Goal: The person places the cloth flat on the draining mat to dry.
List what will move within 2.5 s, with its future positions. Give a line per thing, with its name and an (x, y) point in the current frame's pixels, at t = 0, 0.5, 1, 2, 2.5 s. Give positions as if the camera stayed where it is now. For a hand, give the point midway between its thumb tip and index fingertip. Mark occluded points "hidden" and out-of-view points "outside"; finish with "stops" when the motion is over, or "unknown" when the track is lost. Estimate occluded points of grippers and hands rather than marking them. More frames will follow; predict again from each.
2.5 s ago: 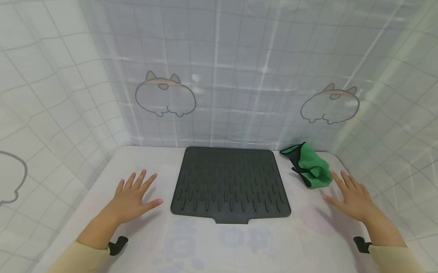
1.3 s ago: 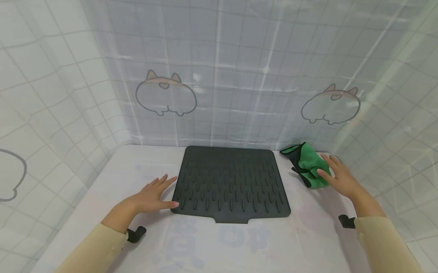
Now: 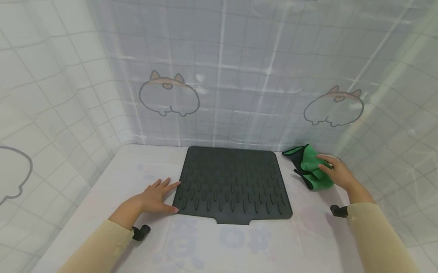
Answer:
green cloth with black trim: (311, 167) (311, 168) (311, 168) (307, 164) (304, 159)
right hand: (313, 162) (314, 165) (312, 166) (313, 149) (309, 140)

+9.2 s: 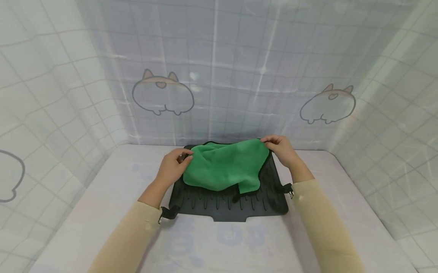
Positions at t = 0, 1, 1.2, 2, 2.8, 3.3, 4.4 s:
green cloth with black trim: (226, 166) (223, 170) (223, 170) (224, 171) (229, 179) stops
left hand: (186, 157) (178, 168) (178, 170) (183, 172) (187, 187) (187, 192) (189, 169)
right hand: (258, 143) (257, 174) (256, 177) (255, 169) (263, 182) (262, 188) (257, 171)

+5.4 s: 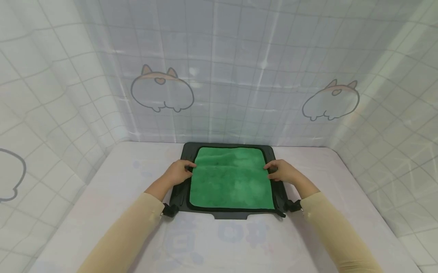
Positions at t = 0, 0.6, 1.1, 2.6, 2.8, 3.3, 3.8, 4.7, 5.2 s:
left hand: (188, 170) (193, 156) (191, 154) (192, 152) (198, 150) (206, 153) unknown
right hand: (260, 173) (255, 158) (257, 156) (255, 153) (253, 148) (246, 152) (243, 157) unknown

